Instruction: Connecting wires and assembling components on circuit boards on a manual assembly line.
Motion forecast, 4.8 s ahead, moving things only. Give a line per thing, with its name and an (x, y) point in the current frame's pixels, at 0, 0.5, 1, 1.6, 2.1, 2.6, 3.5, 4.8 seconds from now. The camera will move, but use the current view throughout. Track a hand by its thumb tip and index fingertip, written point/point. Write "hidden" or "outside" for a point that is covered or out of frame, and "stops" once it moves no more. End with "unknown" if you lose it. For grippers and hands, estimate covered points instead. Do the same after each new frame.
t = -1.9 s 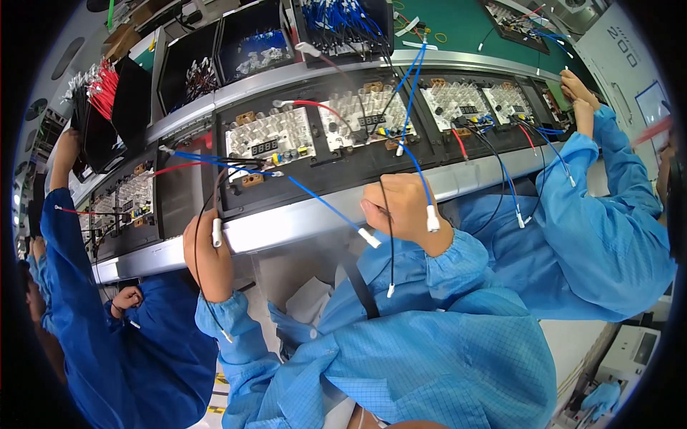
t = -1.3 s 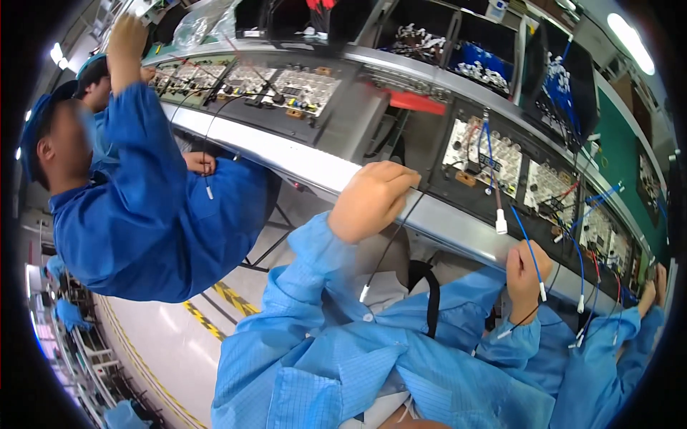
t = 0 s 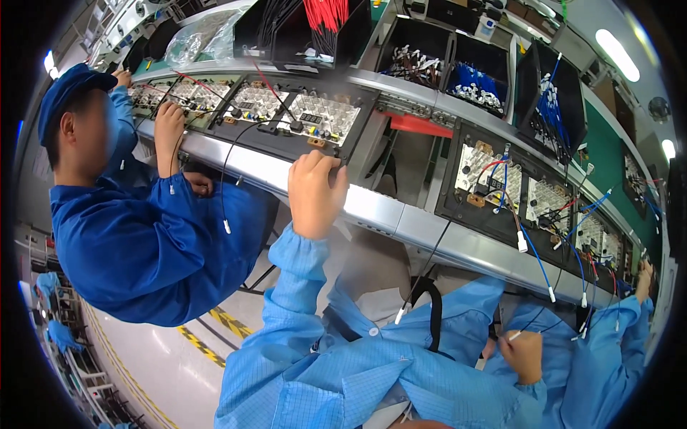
black carrier tray with two circuit boards: (295, 113) (338, 114) (286, 113) stops
brown wire with white connector: hidden hidden hidden hidden (424, 57) (412, 22) (425, 18) (228, 200)
brown wire with white connector: hidden hidden hidden hidden (420, 55) (407, 26) (416, 11) (222, 178)
left hand: (341, 169)/(337, 168) (395, 187)/(391, 178) (359, 223)/(376, 214) (353, 231)/(366, 219) (344, 221)/(358, 212) (343, 206)/(359, 195) (351, 196)/(363, 186) (308, 148)/(294, 142)
right hand: (508, 342)/(513, 346) (654, 236)/(646, 204) (422, 72)/(433, 72) (419, 73)/(429, 76) (430, 46)/(438, 57) (438, 24)/(441, 36) (453, 7)/(457, 14) (295, 135)/(305, 141)

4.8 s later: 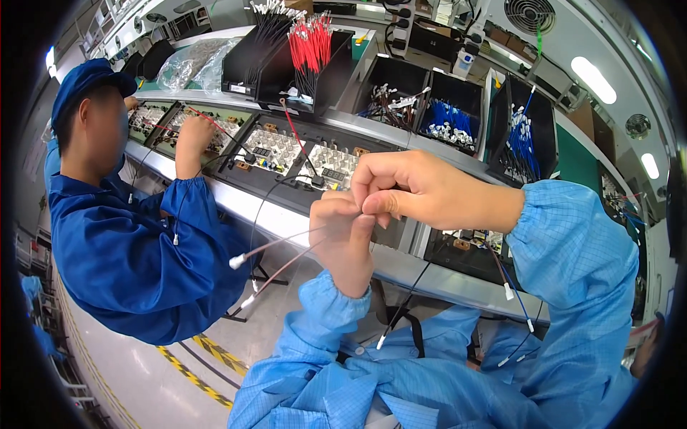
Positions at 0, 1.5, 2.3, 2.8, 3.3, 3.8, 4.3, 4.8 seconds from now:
brown wire with white connector: (295, 258) (322, 96) (324, 114) (319, 123) (318, 136) (316, 142) (319, 153) (297, 168)
brown wire with white connector: (288, 238) (210, 158) (211, 143) (217, 143) (217, 141) (211, 165) (210, 154) (212, 147)
left hand: (373, 216)/(352, 206) (235, 154)/(238, 151) (239, 150)/(244, 143) (243, 147)/(247, 142) (246, 145)/(246, 144) (249, 148)/(247, 148) (252, 151)/(248, 149) (250, 154)/(247, 150)
right hand: (364, 205)/(368, 209) (351, 124)/(353, 125) (354, 140)/(357, 141) (336, 155)/(336, 154) (330, 168)/(327, 164) (333, 171)/(329, 166) (335, 174)/(329, 170) (331, 181)/(330, 176)

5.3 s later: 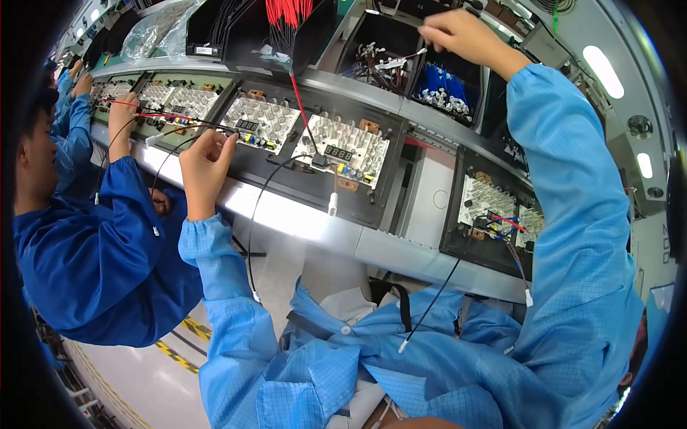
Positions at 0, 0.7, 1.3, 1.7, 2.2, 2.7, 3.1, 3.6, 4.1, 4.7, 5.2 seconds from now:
brown wire with white connector: (193, 127) (190, 118) (192, 124) (190, 120) (189, 119) (188, 119) (185, 120) (186, 125) (172, 106) stops
branched blue and black wire: hidden hidden hidden hidden hidden (447, 52) (455, 37) (468, 13) outside outside (505, 16)
branched blue and black wire: hidden hidden hidden hidden hidden hidden hidden hidden outside outside (131, 144)
left hand: (234, 133)/(224, 144) (233, 129)/(225, 146) (231, 129)/(224, 146) (230, 129)/(221, 145) (226, 128)/(222, 142) (222, 126)/(217, 141) (223, 128)/(218, 140) (218, 131)/(217, 142) (203, 135)/(206, 142) (293, 198)/(306, 139) (156, 161)/(158, 146)
right hand: (426, 36)/(439, 45) (447, 95)/(462, 99) (450, 79)/(458, 82) (432, 89)/(451, 93) (445, 80)/(456, 88) (454, 64)/(454, 70) (445, 86)/(448, 79) (439, 63)/(453, 77) outside/(480, 6) (255, 31)/(321, 68) outside

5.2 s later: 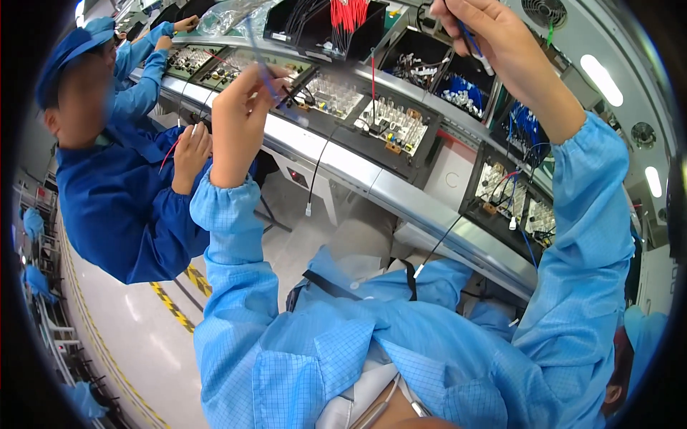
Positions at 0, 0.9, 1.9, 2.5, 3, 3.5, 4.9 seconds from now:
branched blue and black wire: (462, 27) (480, 51) (450, 28) (427, 13) (465, 42) (407, 59) (405, 82)
branched blue and black wire: (263, 70) (281, 80) (310, 79) (304, 82) (304, 78) (309, 72) (284, 80)
left hand: (277, 84)/(281, 77) (299, 97)/(300, 93) (300, 96)/(306, 91) (294, 101)/(305, 92) (298, 99)/(304, 94) (304, 95)/(306, 91) (273, 100)/(277, 94)
right hand: outside/(436, 17) (512, 53)/(483, 34) (385, 13)/(353, 22) (385, 45)/(373, 55) (464, 85)/(459, 90) (399, 89)/(397, 93) (399, 105)/(400, 112)

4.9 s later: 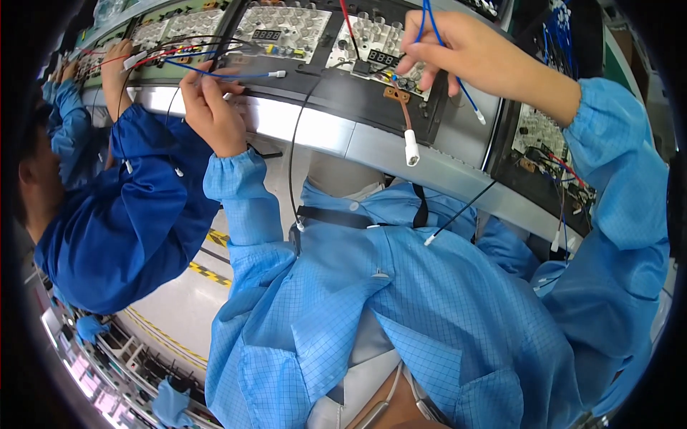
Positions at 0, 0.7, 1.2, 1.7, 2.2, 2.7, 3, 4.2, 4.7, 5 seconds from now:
branched blue and black wire: (428, 21) (391, 24) (452, 31) stops
blue and black wire with white connector: hidden hidden hidden (557, 15) hidden (489, 65) (203, 75) (250, 63) (266, 66) (275, 59)
left hand: (210, 73)/(213, 59) (209, 78)/(213, 66) (210, 82)/(213, 70) (217, 80)/(223, 68) (212, 89)/(211, 79) (363, 206)/(369, 133) (229, 88)/(233, 82) (272, 43)/(272, 37) (267, 49)/(267, 44) (269, 46)/(270, 39)
right hand: (413, 46)/(414, 53) (395, 72)/(376, 51) outside (542, 17)/(551, 35) unknown

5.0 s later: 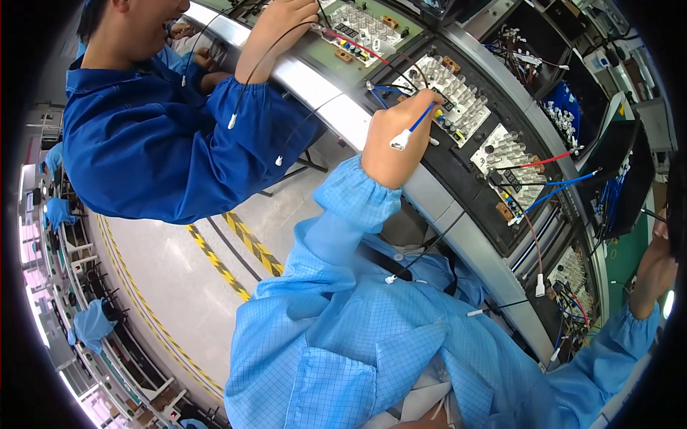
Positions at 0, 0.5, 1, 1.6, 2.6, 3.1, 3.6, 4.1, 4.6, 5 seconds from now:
black carrier tray with two circuit boards: (480, 136) (480, 136) (480, 136) (480, 136) (480, 136) (480, 136) (480, 136) (480, 136) (464, 145) (451, 119)
blue and black wire with white connector: (421, 117) (431, 121) (418, 154) (408, 165) (403, 182) (403, 182) (403, 182) (403, 182) (403, 182) hidden
blue and black wire with white connector: (660, 219) (639, 182) (641, 231) (545, 204) (525, 231) stops
left hand: (432, 109)/(435, 103) (432, 106)/(433, 100) (426, 126)/(436, 90) (420, 134)/(432, 102) (321, 142)/(330, 132) (345, 172)/(363, 165) (338, 162)/(344, 154) (361, 106)/(373, 95) (341, 85)/(341, 61) (311, 60)/(313, 40)

